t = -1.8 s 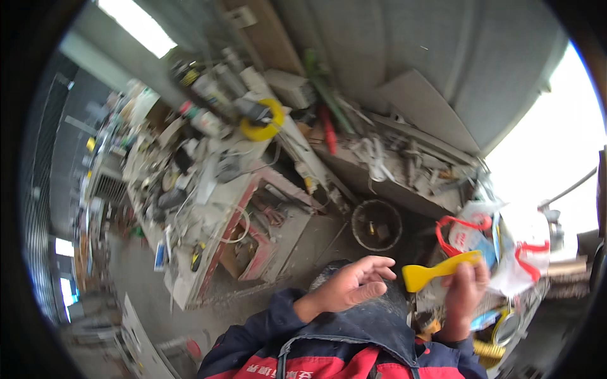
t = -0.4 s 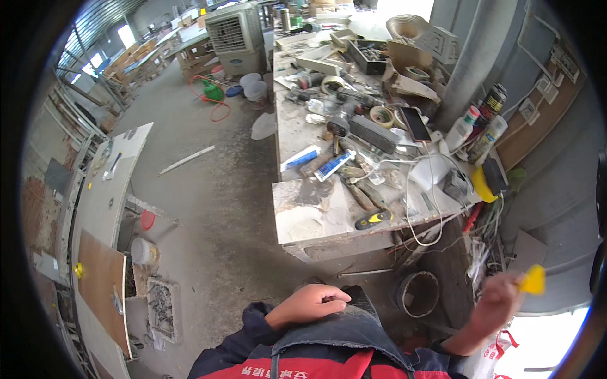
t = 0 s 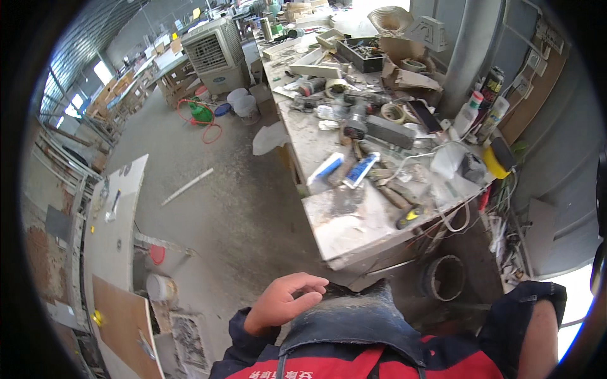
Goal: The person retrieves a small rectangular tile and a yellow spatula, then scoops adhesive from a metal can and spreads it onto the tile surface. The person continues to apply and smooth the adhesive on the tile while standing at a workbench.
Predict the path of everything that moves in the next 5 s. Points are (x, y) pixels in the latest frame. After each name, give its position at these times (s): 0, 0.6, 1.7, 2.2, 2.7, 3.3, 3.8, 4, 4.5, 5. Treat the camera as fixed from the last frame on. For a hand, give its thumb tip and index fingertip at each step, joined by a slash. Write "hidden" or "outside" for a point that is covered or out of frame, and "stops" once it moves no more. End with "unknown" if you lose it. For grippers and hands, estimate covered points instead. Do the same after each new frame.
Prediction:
yellow plastic spatula: hidden hidden hidden hidden hidden outside (334, 365) (314, 337) (272, 286) (324, 269)
left hand: (319, 298)/(325, 283) (244, 270)/(254, 263) (219, 273)/(229, 264) (210, 289)/(218, 278) (236, 274)/(246, 269) (299, 355)/(309, 349) (279, 364)/(290, 353) (250, 332)/(259, 322) (221, 263)/(223, 260) (255, 301)/(254, 295)

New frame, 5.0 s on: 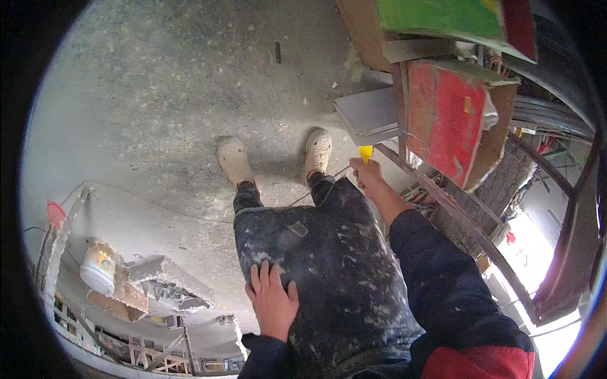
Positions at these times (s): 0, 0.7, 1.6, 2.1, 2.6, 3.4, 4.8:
yellow plastic spatula: (366, 155) (373, 143) (371, 147) (351, 156) (340, 150) outside outside
left hand: (292, 286)/(276, 267) (287, 284)/(269, 259) (280, 278)/(263, 257) (273, 276)/(260, 257) (275, 264)/(261, 249) (101, 191)/(103, 181) outside
right hand: (351, 162)/(353, 168) (360, 138)/(361, 144) (359, 136)/(356, 142) (341, 146)/(338, 151) (323, 148)/(325, 154) outside outside

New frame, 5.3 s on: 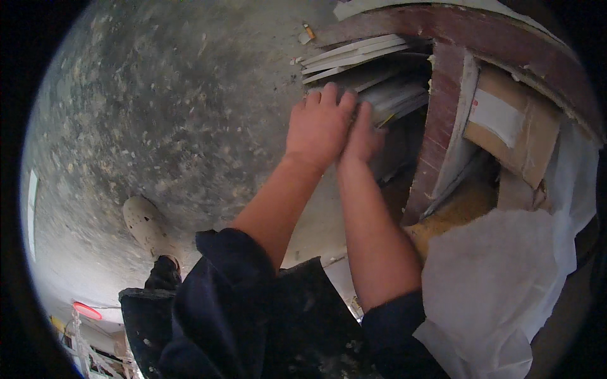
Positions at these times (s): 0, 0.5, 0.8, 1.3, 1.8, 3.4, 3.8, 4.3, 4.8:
yellow plastic spatula: (384, 122) (385, 125) (385, 126) (378, 118) (293, 249) outside outside outside hidden
small white rectangular tile: hidden hidden (366, 93) (342, 88) (138, 363) outside outside outside outside
left hand: (337, 117)/(346, 95) (337, 116)/(342, 101) (346, 119)/(349, 105) (293, 129)/(290, 121) outside outside outside outside outside
right hand: (363, 102)/(369, 118) (361, 101)/(371, 118) (362, 103)/(369, 112) (358, 91)/(360, 105) (259, 259)/(258, 243) outside outside outside outside

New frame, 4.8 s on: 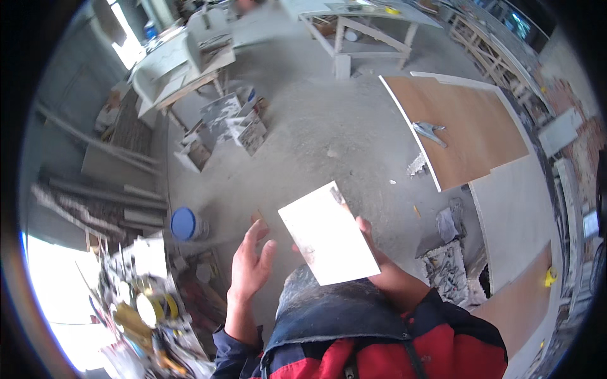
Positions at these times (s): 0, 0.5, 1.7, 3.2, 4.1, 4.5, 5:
yellow plastic spatula: hidden hidden hidden (458, 31) (438, 9) (429, 11) (422, 13)
small white rectangular tile: (329, 235) (308, 80) (410, 26) (453, 27) outside outside outside
left hand: (275, 245)/(259, 223) (348, 106)/(350, 72) (413, 26)/(421, 21) (448, 20)/(448, 22) outside outside outside
right hand: (365, 214)/(308, 214) (322, 70)/(299, 83) (419, 25)/(407, 24) (460, 31)/(456, 32) (437, 8)/(437, 10) (427, 10)/(428, 12) (421, 12)/(421, 14)

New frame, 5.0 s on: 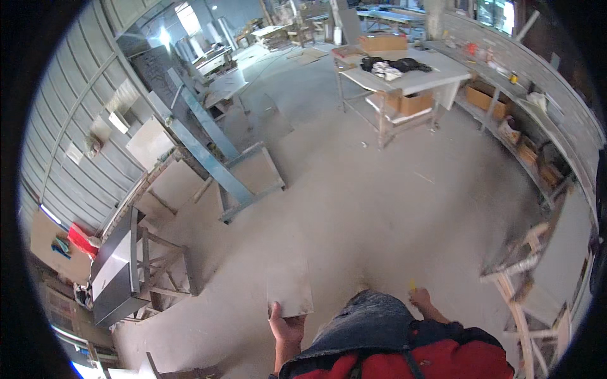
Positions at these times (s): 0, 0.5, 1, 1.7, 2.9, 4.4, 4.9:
yellow plastic spatula: (414, 287) (356, 152) (325, 93) (290, 52) (267, 46) (252, 43) (247, 38)
small white rectangular tile: (289, 289) (277, 171) (287, 98) (279, 62) (263, 51) (248, 45) (240, 45)
left hand: (272, 304)/(279, 296) (270, 176)/(274, 177) (280, 99)/(281, 103) (276, 63)/(275, 66) (261, 51)/(260, 54) (246, 45)/(247, 46) (238, 45)/(239, 46)
right hand: (407, 293)/(409, 296) (355, 155)/(357, 160) (323, 93)/(324, 97) (287, 53)/(288, 56) (270, 45)/(271, 46) (253, 42)/(254, 42) (245, 40)/(245, 40)

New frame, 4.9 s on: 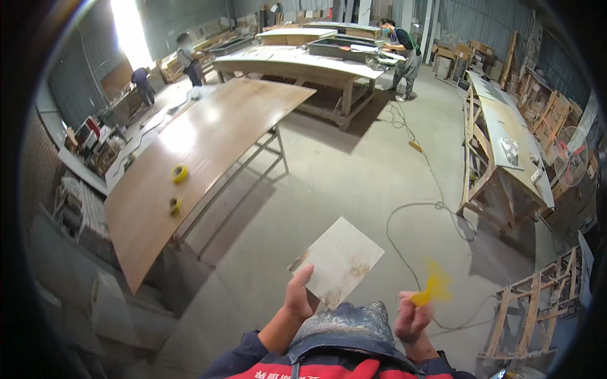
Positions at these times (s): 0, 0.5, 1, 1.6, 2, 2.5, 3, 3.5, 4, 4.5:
yellow plastic spatula: (427, 293) (369, 140) (357, 85) (313, 58) (279, 63) (245, 60) (220, 54) (209, 56) (202, 55) (203, 53)
small white rectangular tile: (337, 262) (349, 134) (344, 84) (301, 67) (271, 65) (240, 65) (214, 66) (205, 61) (198, 58) (202, 55)
left hand: (313, 264)/(325, 254) (338, 134)/(340, 133) (335, 83)/(337, 85) (297, 66)/(294, 70) (268, 65)/(267, 69) (235, 65)/(235, 68) (210, 66)/(210, 68) (200, 62)/(201, 63) (194, 59)/(196, 59) (197, 55)/(200, 56)
right hand: (395, 295)/(396, 298) (381, 149)/(383, 152) (364, 89)/(368, 92) (317, 59)/(320, 60) (288, 59)/(290, 60) (251, 58)/(253, 58) (223, 53)/(225, 54) (212, 55)/(214, 56) (205, 55)/(206, 55) (203, 54)/(204, 54)

